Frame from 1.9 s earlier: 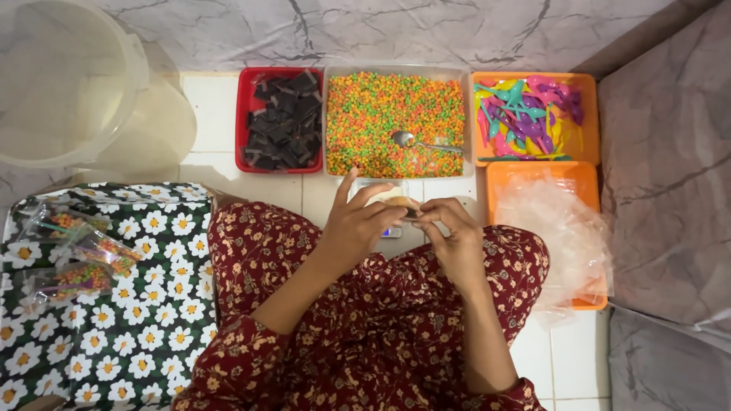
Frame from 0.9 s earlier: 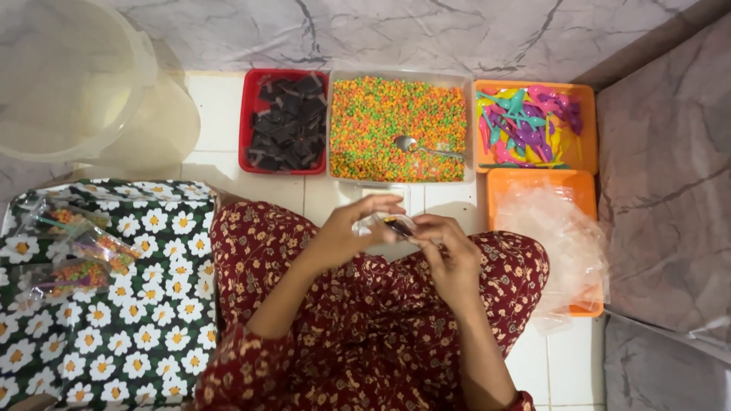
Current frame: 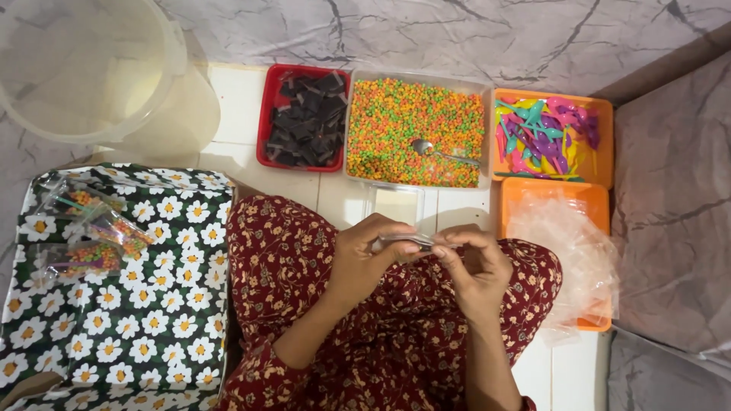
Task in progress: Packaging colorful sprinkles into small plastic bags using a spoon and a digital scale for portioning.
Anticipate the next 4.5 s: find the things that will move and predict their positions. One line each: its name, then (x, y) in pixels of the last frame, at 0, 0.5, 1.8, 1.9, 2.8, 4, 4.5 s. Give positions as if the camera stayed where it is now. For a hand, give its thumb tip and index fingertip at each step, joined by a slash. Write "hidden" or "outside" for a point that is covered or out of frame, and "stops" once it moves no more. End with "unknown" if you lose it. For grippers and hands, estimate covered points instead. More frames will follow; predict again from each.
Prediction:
clear bag of sprinkles: (411, 245) (411, 259) (172, 270) (130, 282) outside (149, 237) (149, 237)
left hand: (415, 248)/(413, 230) (415, 254)/(413, 234) (282, 224)/(274, 214) (223, 230)/(216, 223) (6, 326)/outside (355, 229)/(353, 204) (352, 223)/(351, 209)
right hand: (435, 247)/(447, 239) (428, 251)/(448, 244) (449, 218)/(450, 212) (441, 221)/(443, 214) (447, 212)/(446, 200) (485, 191)/(492, 179) (565, 247)/(584, 246)

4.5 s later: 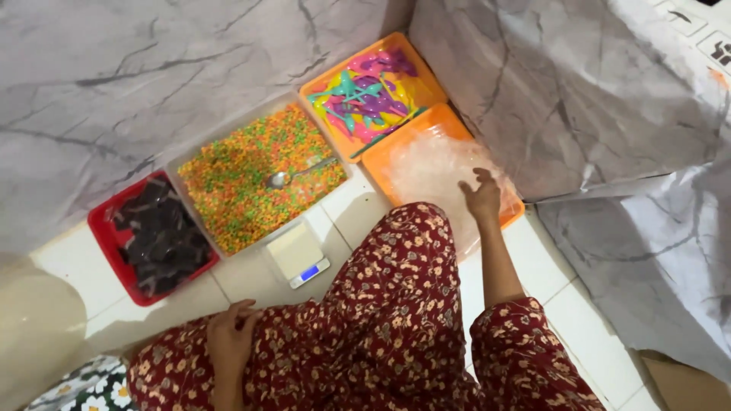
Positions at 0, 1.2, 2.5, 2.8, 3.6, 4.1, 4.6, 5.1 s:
small clear zip bag: hidden (333, 275) (307, 304) (299, 305) (296, 310) (300, 246) (318, 197) (324, 194)
left hand: (260, 316)/(251, 305) (324, 274)/(298, 249) (310, 306)/(304, 296) (293, 305)/(294, 289) (322, 328)/(309, 284) (320, 255)/(303, 230) (340, 206)/(320, 178) (348, 206)/(325, 177)
right hand: (461, 185)/(475, 172) (351, 293)/(360, 258) (318, 289)/(320, 286) (304, 302)/(311, 305) (307, 316)/(309, 319) (369, 153)/(367, 151) (374, 127)/(375, 126) (359, 116)/(364, 119)

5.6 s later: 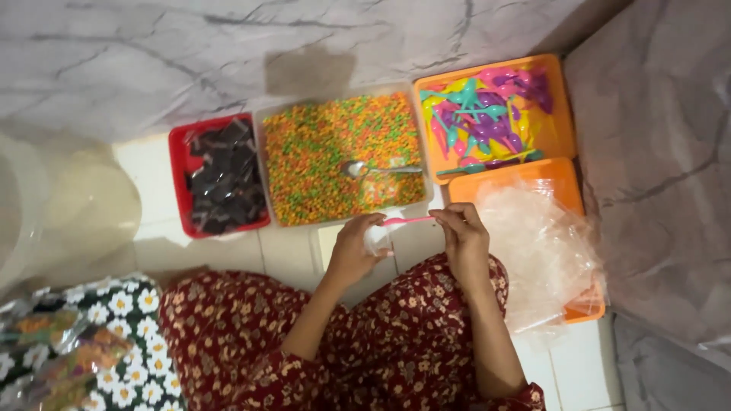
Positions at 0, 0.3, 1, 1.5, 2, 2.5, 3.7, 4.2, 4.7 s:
small clear zip bag: (376, 237) (376, 263) (341, 264) (310, 248) (306, 249) (319, 213) (295, 238) (330, 189) (322, 188)
metal spoon: (373, 170) (373, 170) (373, 170) (382, 168) (353, 180) (381, 162) (367, 193) (359, 162) (371, 152)
small pink plastic spoon: (407, 220) (371, 252) (342, 267) hidden hidden hidden hidden hidden hidden
left hand: (392, 257)/(383, 216) (388, 274)/(379, 245) (357, 271)/(343, 243) (330, 247)/(311, 224) (337, 256)/(300, 227) (343, 225)/(309, 191) (325, 241)/(289, 211) (351, 200)/(319, 155) (343, 200)/(320, 169)
right hand: (439, 219)/(429, 214) (385, 248)/(380, 252) (371, 223)/(371, 209) (415, 179)/(417, 173) (361, 172)/(355, 169) (411, 140)/(410, 125) (379, 179)/(377, 177) (397, 138)/(396, 123) (406, 154)/(401, 141)

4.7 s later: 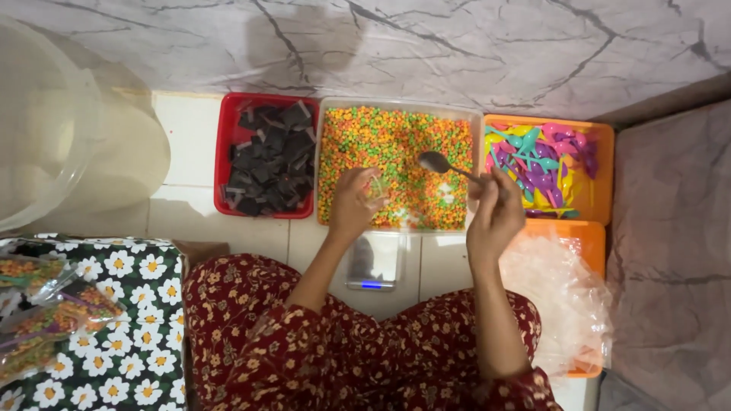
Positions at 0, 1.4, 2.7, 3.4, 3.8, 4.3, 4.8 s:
small clear zip bag: (375, 190) (385, 184) (395, 251) (390, 246) (390, 246) (390, 246) (370, 233)
metal spoon: (452, 169) (460, 175) (418, 185) stops
small pink plastic spoon: hidden hidden (396, 259) (389, 254) (389, 254) (389, 254) (376, 242)
left hand: (391, 206)/(379, 171) (409, 197)/(385, 161) (319, 257)/(311, 236) (342, 272)/(333, 281) (342, 272)/(336, 280) (317, 247)/(317, 237) (278, 199)/(274, 195)
right hand: (490, 181)/(488, 167) (502, 190)/(511, 168) (422, 258)/(426, 257) (423, 260)/(434, 246) (421, 259)/(431, 245) (414, 252)/(428, 241) (397, 242)/(401, 237)

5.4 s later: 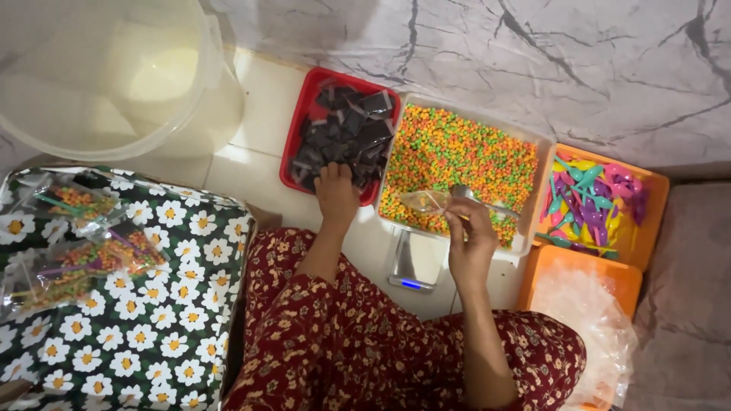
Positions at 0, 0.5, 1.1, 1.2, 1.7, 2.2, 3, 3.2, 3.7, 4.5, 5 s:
small clear zip bag: (425, 203) (415, 210) (438, 258) (441, 270) (460, 299) (452, 306) (459, 307) (454, 316) (459, 332) (434, 373) (438, 383)
small pink plastic spoon: (436, 209) (424, 217) hidden hidden hidden hidden hidden hidden hidden (438, 378) (446, 391)
dark chocolate sachet: hidden (347, 179) (446, 268) (449, 274) (470, 312) (464, 322) (472, 324) (473, 331) (472, 345) (445, 375) (452, 384)
left hand: (353, 188)/(347, 176) (356, 181)/(352, 174) (428, 260)/(433, 252) (432, 266)/(438, 259) (458, 305)/(462, 303) (459, 320)/(450, 316) (473, 342)/(462, 332) (474, 367)/(464, 333) (459, 360)/(461, 350) (450, 358)/(457, 356) (454, 380)/(457, 362)
right hand: (446, 209)/(447, 207) (434, 215)/(434, 211) (454, 275)/(457, 274) (462, 287)/(466, 288) (484, 322)/(487, 326) (472, 339)/(466, 341) (479, 329)/(475, 330) (483, 340)/(478, 342) (484, 350)/(483, 353) (463, 380)/(450, 370) (471, 403)/(462, 408)

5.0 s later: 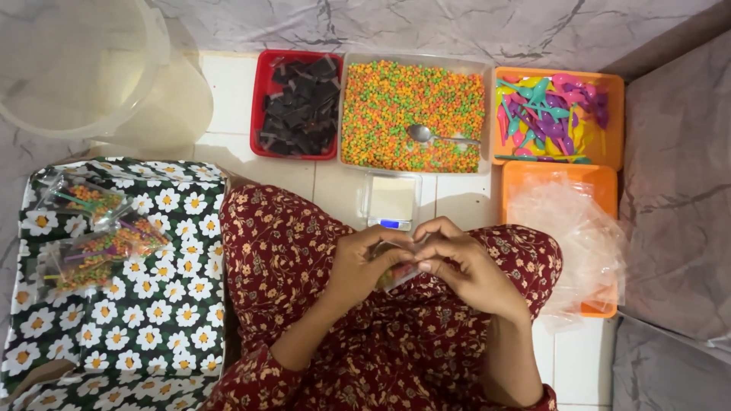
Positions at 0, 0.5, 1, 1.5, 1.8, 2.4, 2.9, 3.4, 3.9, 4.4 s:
small clear zip bag: (399, 267) (403, 265) (412, 267) (403, 267) (398, 267) (219, 247) (351, 272) (374, 268) (382, 267) (379, 260)
small pink plastic spoon: (405, 271) (415, 267) (418, 266) (412, 266) (410, 264) (228, 241) hidden hidden hidden hidden
dark chocolate sachet: (401, 254) (407, 258) hidden hidden hidden (213, 248) hidden hidden hidden hidden
left hand: (407, 256)/(408, 241) (412, 246)/(410, 233) (416, 251)/(413, 237) (407, 248)/(406, 227) (406, 242)/(403, 224) (199, 241)/(186, 226) (327, 275)/(321, 254) (375, 270)/(350, 220) (381, 270)/(364, 244) (380, 261)/(370, 245)
right hand: (419, 264)/(411, 269) (426, 251)/(447, 211) (423, 249)/(446, 221) (420, 249)/(443, 225) (408, 242)/(434, 225) (471, 203)/(470, 195) (383, 266)/(387, 243) (406, 264)/(410, 260) (396, 264)/(400, 257) (394, 255)/(396, 251)

